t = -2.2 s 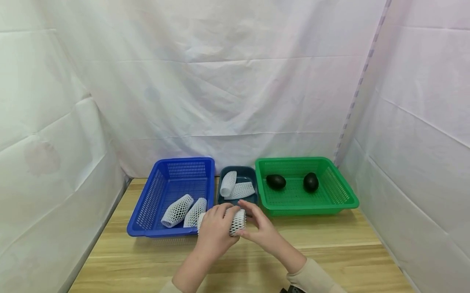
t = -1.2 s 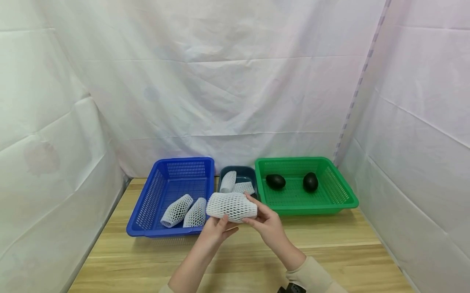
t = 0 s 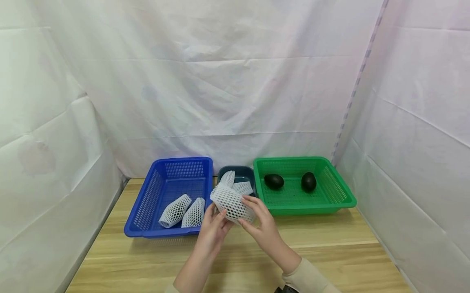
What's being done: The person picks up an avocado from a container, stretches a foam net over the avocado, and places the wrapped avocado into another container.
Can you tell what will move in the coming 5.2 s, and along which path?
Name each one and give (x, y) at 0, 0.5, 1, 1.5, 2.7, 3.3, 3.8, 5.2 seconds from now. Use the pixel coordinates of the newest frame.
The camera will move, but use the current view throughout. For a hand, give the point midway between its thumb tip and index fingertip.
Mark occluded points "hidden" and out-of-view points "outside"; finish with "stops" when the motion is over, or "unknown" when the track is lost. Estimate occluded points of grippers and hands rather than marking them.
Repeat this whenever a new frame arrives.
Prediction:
avocado wrapped in white foam net: (232, 203) (238, 201) (216, 206) (191, 212) (163, 192) (168, 196) (166, 202) (161, 205)
left hand: (222, 206) (225, 208) (208, 207) (190, 209) (154, 197) (158, 199) (160, 200) (226, 196)
right hand: (239, 212) (244, 205) (226, 213) (206, 228) (198, 232) (198, 232) (198, 232) (260, 186)

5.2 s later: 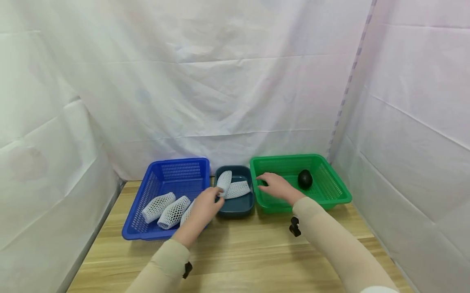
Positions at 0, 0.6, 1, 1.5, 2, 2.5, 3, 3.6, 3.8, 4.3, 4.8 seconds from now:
dark avocado: hidden (269, 179) (269, 179) (270, 184) (272, 190) (272, 197) (275, 192) (270, 190) (264, 194) (251, 205) (241, 218)
green plastic basket: (298, 184) (298, 184) (298, 183) (299, 187) (304, 194) stops
left hand: (223, 196) (265, 206) (269, 208) (270, 215) (273, 224) (275, 226) (275, 225) (261, 205) (252, 201) (240, 207) (228, 221)
right hand: (257, 185) (269, 179) (273, 179) (277, 181) (276, 187) (272, 196) (271, 189) (271, 184) (266, 188) (256, 201) (247, 215)

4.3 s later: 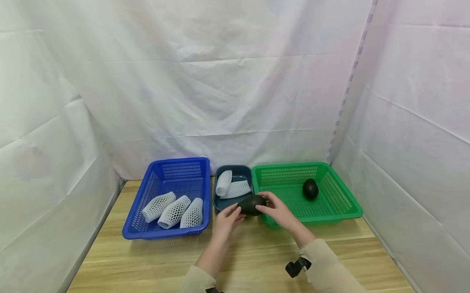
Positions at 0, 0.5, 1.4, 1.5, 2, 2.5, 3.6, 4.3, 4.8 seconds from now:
dark avocado: (252, 205) (242, 217) (236, 226) (235, 225) (236, 225) (236, 228) (234, 223) stops
left hand: (240, 207) (229, 220) (225, 229) (225, 229) (225, 228) (225, 230) (230, 231) (227, 201) (226, 198)
right hand: (257, 200) (248, 215) (244, 226) (243, 226) (243, 225) (243, 227) (239, 230) (238, 221) (238, 223)

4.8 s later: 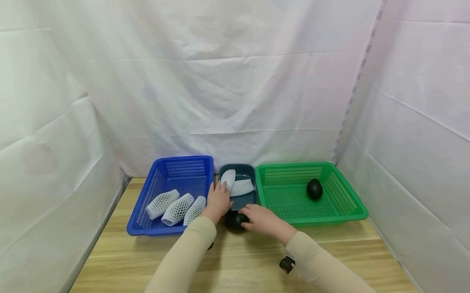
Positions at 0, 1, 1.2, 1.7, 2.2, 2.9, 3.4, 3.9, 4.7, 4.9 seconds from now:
dark avocado: (236, 221) (237, 223) (237, 223) (237, 223) (237, 223) (237, 223) (237, 223) (236, 224) (241, 220) (245, 215)
white foam net: (228, 181) (231, 190) (232, 193) (233, 209) (233, 213) (228, 220) (221, 216) (220, 216) (217, 215) (217, 215)
left hand: (229, 197) (216, 182) (214, 187) (215, 202) (232, 215) (225, 219) (215, 216) stops
right hand: (240, 222) (247, 206) (247, 202) (242, 211) (238, 214) (233, 217) (239, 224) (236, 226) (240, 223) (245, 218)

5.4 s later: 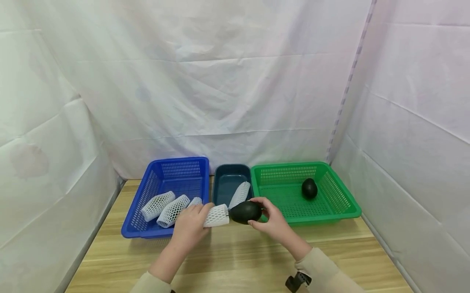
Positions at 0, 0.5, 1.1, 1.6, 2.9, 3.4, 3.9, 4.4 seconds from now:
dark avocado: (245, 212) (239, 214) (230, 212) (229, 215) stops
white foam net: (214, 216) (221, 217) (219, 214) (221, 215) stops
left hand: (210, 216) (218, 216) (220, 215) (224, 213) stops
right hand: (248, 212) (240, 216) (237, 213) (237, 217) (232, 210) (229, 213) (233, 213) (233, 215)

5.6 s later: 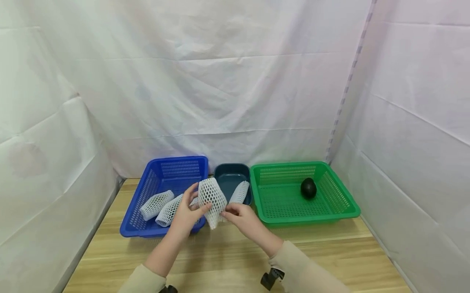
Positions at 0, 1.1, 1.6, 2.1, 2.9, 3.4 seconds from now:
dark avocado: (212, 199) (186, 188) (190, 194) stops
white foam net: (212, 201) (187, 188) (190, 194) stops
left hand: (203, 194) (183, 187) (188, 189) (191, 193) (184, 190) unknown
right hand: (220, 215) (197, 230) stops

